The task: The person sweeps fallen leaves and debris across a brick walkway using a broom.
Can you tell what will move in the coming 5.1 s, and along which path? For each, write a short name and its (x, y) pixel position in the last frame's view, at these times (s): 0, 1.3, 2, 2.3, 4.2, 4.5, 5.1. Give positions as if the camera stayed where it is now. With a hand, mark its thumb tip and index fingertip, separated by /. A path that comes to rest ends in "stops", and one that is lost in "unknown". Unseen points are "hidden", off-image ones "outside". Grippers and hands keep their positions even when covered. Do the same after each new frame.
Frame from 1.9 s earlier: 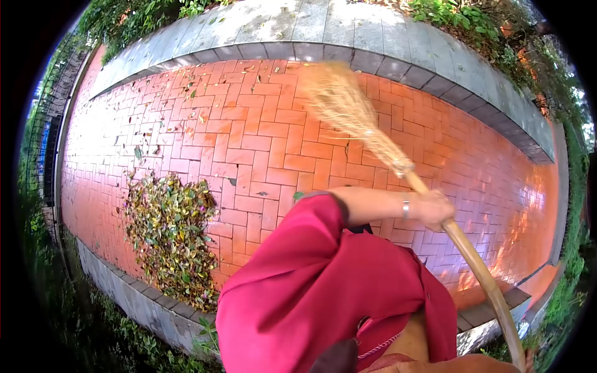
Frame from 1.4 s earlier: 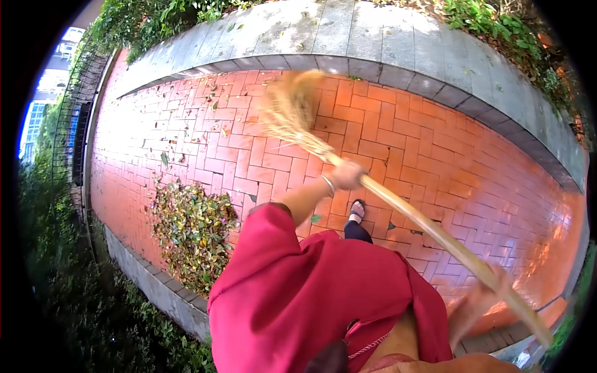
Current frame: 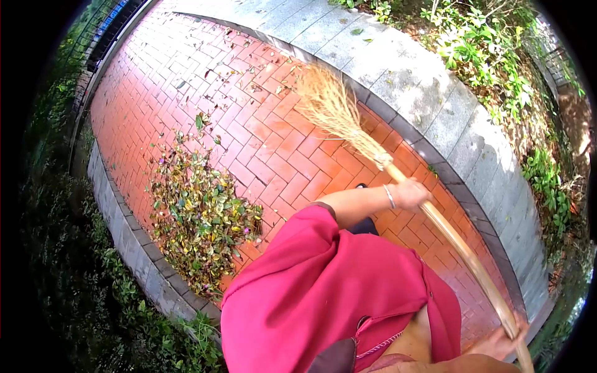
straw broom with bamboo handle: (399, 177) (335, 43) (337, 88) (280, 67) outside outside (205, 2)
left hand: (415, 211)/(419, 206) (328, 59)/(331, 56) (337, 101)/(341, 97) (280, 78)/(280, 76) outside outside (213, 8)/(212, 7)
right hand: (523, 328)/(519, 325) (470, 96)/(468, 95) (513, 117)/(505, 113) (434, 60)/(426, 60) outside outside outside

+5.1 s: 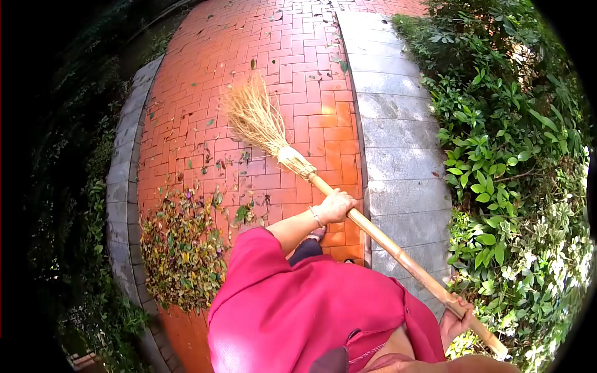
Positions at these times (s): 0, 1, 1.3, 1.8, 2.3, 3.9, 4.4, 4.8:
straw broom with bamboo handle: (350, 211) (264, 276) (259, 217) (303, 298) (342, 247) outside (181, 344) (190, 341)
left hand: (350, 213)/(351, 210) (275, 272)/(275, 269) (271, 206)/(272, 203) (308, 289)/(305, 289) (350, 217)/(351, 217) unknown
right hand: (473, 309)/(469, 308) (347, 254)/(355, 246) (394, 283)/(405, 272) (500, 284)/(497, 269) (485, 362)/(495, 344) outside (198, 322)/(195, 324) (194, 296)/(189, 296)

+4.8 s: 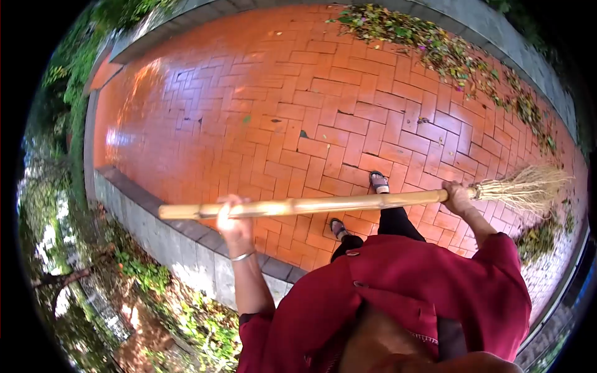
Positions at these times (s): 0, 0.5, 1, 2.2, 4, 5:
straw broom with bamboo handle: (401, 200) (229, 272) (299, 281) (408, 57) (330, 34) outside
left hand: (225, 206)/(225, 203) outside (184, 363)/(188, 361) (259, 52)/(255, 60) (70, 238)/(92, 213) unknown
right hand: (440, 200)/(442, 191) (241, 272)/(237, 273) (336, 248)/(334, 241) (413, 78)/(411, 72) (312, 64)/(308, 61) outside

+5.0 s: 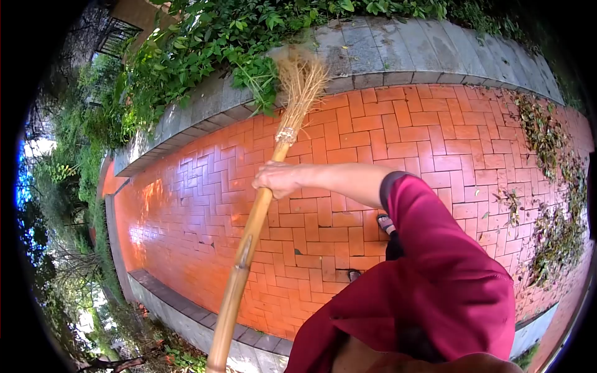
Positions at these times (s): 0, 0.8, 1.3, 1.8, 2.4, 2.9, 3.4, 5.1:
straw broom with bamboo handle: (265, 196) (413, 216) (461, 291) (460, 348) outside outside hidden hidden
right hand: (273, 195)/(265, 192) (410, 216)/(400, 210) (457, 270)/(458, 263) (443, 341)/(439, 338) outside (451, 364)/(450, 360) unknown

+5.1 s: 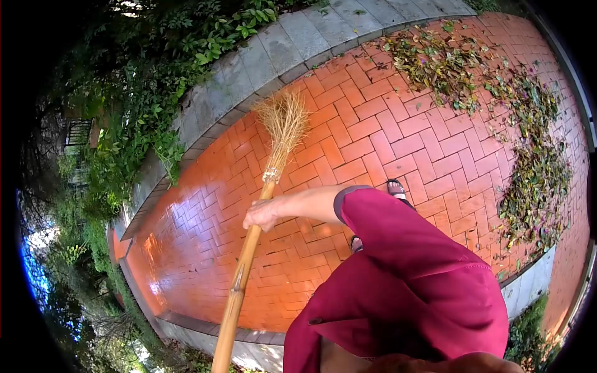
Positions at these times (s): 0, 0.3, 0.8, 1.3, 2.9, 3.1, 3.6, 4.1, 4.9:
straw broom with bamboo handle: hidden (334, 143) (448, 122) (357, 196) outside outside outside hidden outside

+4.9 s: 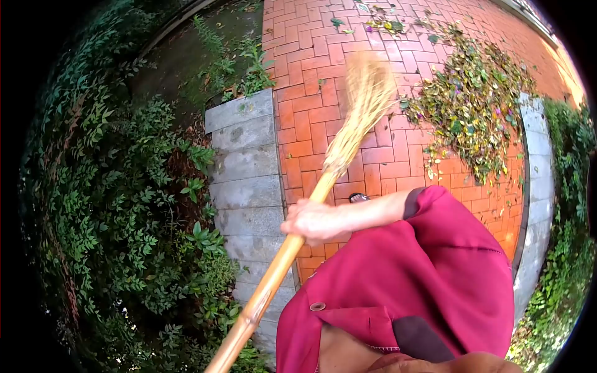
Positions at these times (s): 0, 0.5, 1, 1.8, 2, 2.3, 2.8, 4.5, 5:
straw broom with bamboo handle: (326, 219) (367, 221) (302, 89) outside outside outside outside outside outside

